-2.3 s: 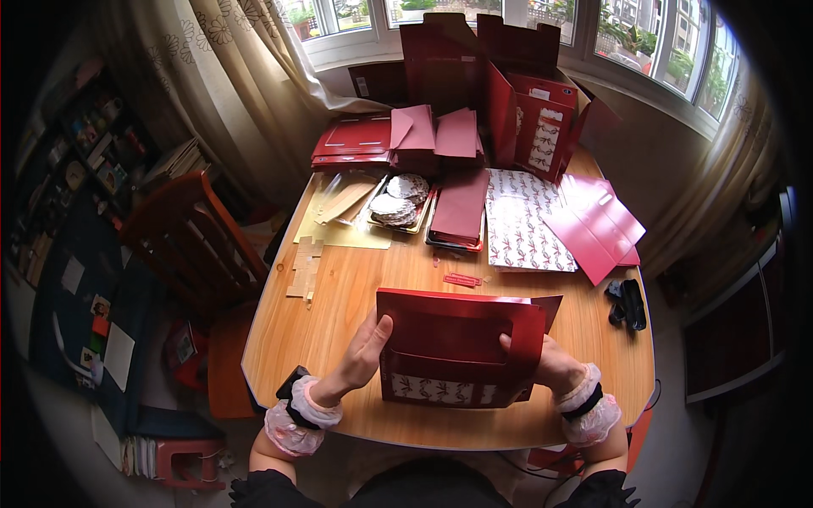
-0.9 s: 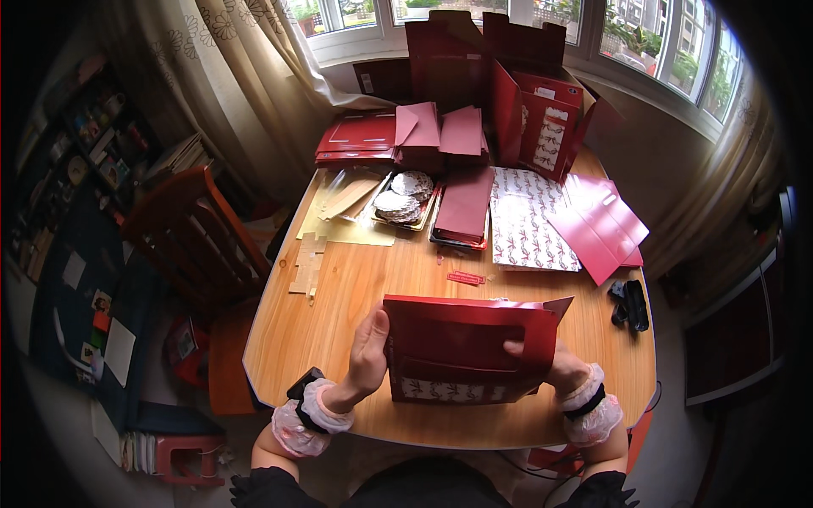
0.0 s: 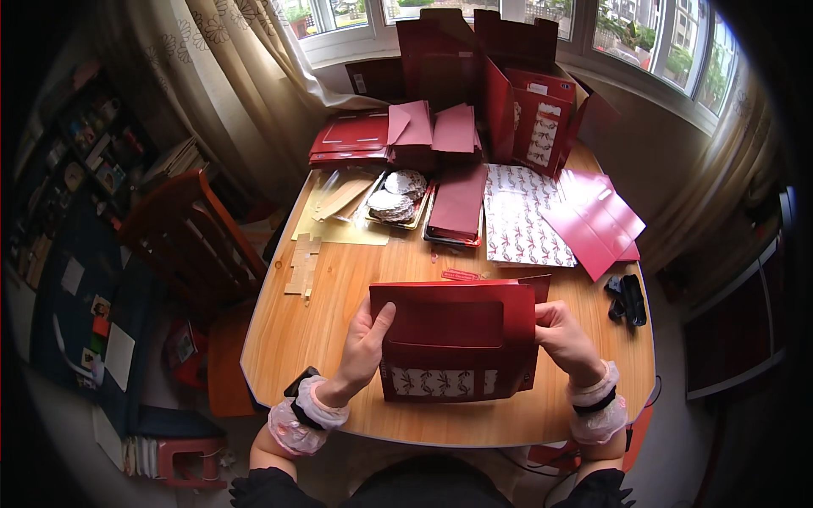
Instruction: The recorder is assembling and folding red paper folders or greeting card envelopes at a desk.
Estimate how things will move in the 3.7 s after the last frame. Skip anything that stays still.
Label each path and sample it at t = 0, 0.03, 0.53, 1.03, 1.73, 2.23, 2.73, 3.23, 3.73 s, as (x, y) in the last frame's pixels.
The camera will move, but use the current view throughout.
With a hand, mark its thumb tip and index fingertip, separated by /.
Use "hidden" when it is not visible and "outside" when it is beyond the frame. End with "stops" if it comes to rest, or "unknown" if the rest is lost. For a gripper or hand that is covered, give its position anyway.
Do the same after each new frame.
red windowed money-wallet package with cards inside: (455, 342) (455, 342) (451, 339) (446, 329) (425, 296) (457, 287) (460, 312) (454, 373) (447, 377)
left hand: (389, 306)/(399, 290) (390, 307)/(399, 290) (402, 315)/(400, 289) (406, 314)/(394, 287) (384, 303)/(379, 282) (382, 315)/(389, 292) (420, 337)/(420, 313) (409, 379)/(411, 355) (401, 391)/(409, 364)
right hand: (516, 325)/(502, 320) (516, 324)/(502, 321) (512, 316)/(499, 317) (513, 316)/(507, 286) (532, 292)/(554, 259) (503, 320)/(505, 289) (509, 330)/(513, 303) (489, 362)/(484, 347) (492, 377)/(480, 353)

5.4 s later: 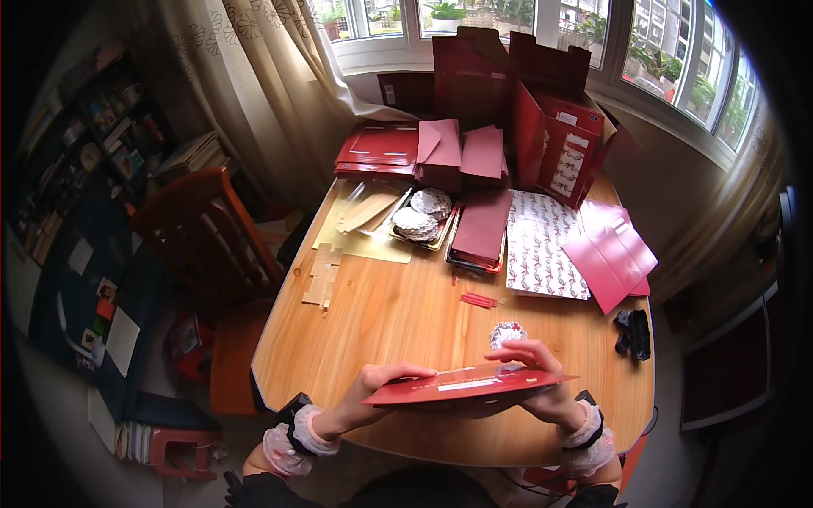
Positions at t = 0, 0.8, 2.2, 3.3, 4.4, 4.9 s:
red windowed money-wallet package with cards inside: (464, 389) (502, 390) (523, 344) (509, 379) stops
left hand: (420, 395)/(429, 374) (443, 392)/(455, 374) (471, 365)/(484, 344) (455, 375)/(471, 349) (455, 378)/(470, 350) (449, 372)/(467, 348)
right hand: (495, 396)/(503, 343) (497, 423)/(488, 410) (527, 368)/(526, 371) unknown

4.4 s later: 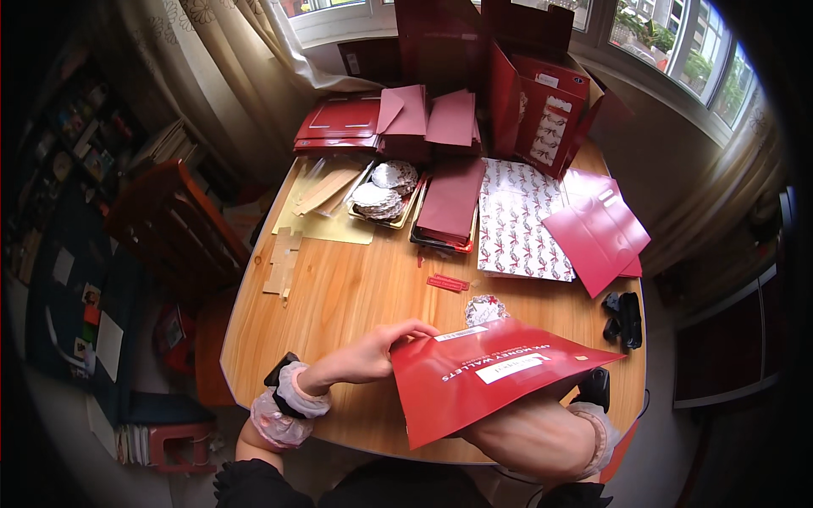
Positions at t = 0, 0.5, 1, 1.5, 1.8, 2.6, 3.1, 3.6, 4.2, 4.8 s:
red windowed money-wallet package with cards inside: (485, 375) (485, 370) (485, 370) (489, 370) (491, 369) (478, 314) (449, 283) (439, 302) stops
left hand: (423, 370)/(439, 339) (416, 363)/(436, 336) (421, 370)/(437, 336) (424, 367)/(440, 336) (425, 367)/(441, 336) (406, 325)/(412, 310) (372, 290)/(375, 261) (366, 268)/(369, 252) (365, 267)/(371, 255) (371, 273)/(375, 260)

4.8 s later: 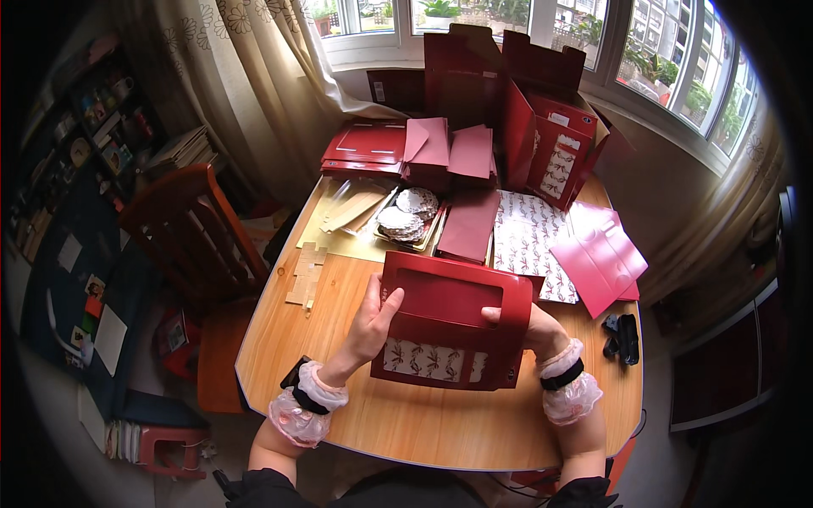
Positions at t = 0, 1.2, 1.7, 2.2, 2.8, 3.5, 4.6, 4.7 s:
red windowed money-wallet package with cards inside: (455, 321) (454, 334) (455, 337) (454, 335) (450, 326) (438, 305) (462, 349) (459, 351)
left hand: (397, 289)/(400, 279) (375, 283)/(389, 259) (395, 291)/(393, 262) (400, 294)/(390, 260) (404, 294)/(380, 256) (397, 289)/(362, 252) (421, 327)/(412, 296) (419, 323)/(405, 285)
right hand: (484, 308)/(467, 289) (478, 313)/(467, 294) (476, 313)/(466, 293) (484, 306)/(473, 292) (497, 299)/(490, 297) (529, 257)/(518, 254) (516, 321)/(531, 278) (509, 326)/(525, 281)

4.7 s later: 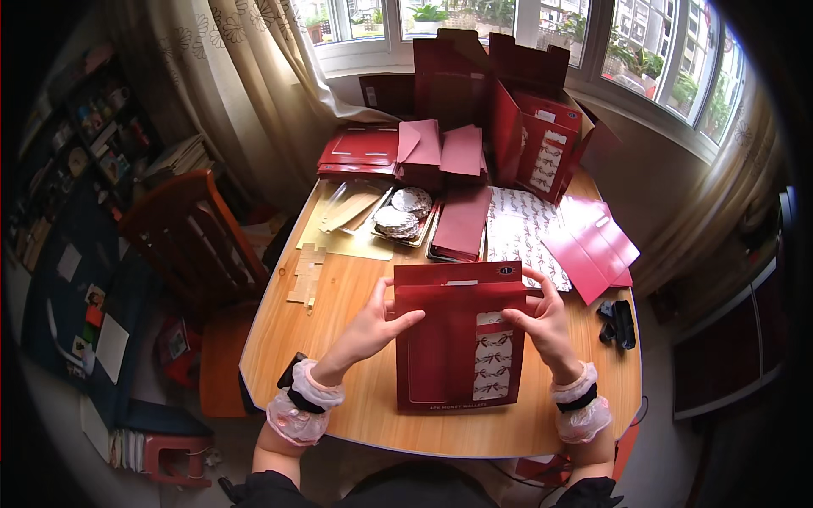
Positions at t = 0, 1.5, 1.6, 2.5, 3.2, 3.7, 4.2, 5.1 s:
red windowed money-wallet package with cards inside: (459, 340) (456, 393) (456, 393) (461, 371) (469, 364) stops
left hand: (419, 314)/(405, 280) (398, 413)/(381, 386) (396, 412)/(379, 385) (390, 393)/(374, 371) (436, 391)/(443, 385) (441, 383)/(444, 365) (440, 382)/(434, 370) (444, 385)/(444, 356)
right hand: (506, 313)/(519, 271) (538, 394)/(545, 378) (539, 394)/(546, 378) (528, 377)/(540, 361) (532, 367)/(548, 352) (537, 357)/(550, 356) (529, 364)/(538, 353) (512, 379)/(522, 349)

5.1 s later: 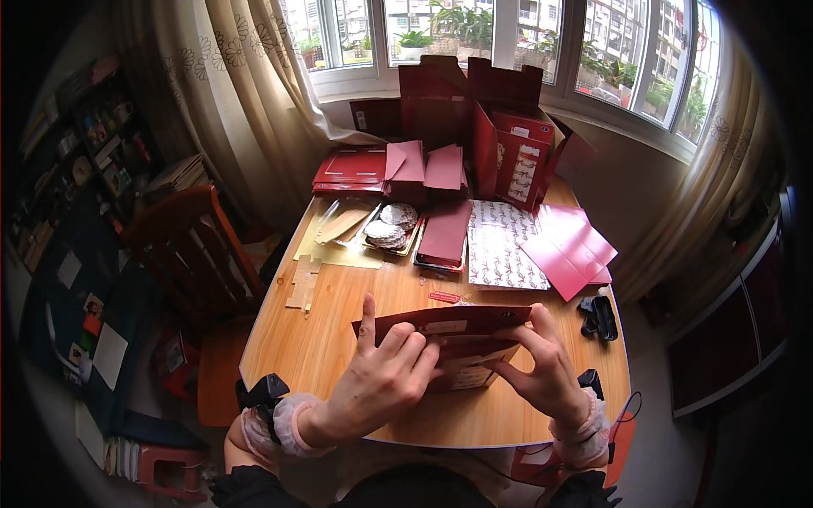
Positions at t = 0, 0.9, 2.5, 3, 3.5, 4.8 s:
red windowed money-wallet package with cards inside: (451, 348) (454, 343) (441, 357) (436, 364) stops
left hand: (431, 371)/(429, 343) (439, 361)/(435, 346) (462, 364)/(440, 365) (449, 364)/(441, 364) (411, 371)/(414, 358) (364, 372)/(352, 359)
right hand: (493, 364)/(499, 334) (495, 356)/(497, 334) (505, 356)/(504, 351) (504, 358)/(506, 354) (505, 360)/(507, 357) (508, 366)/(513, 362)

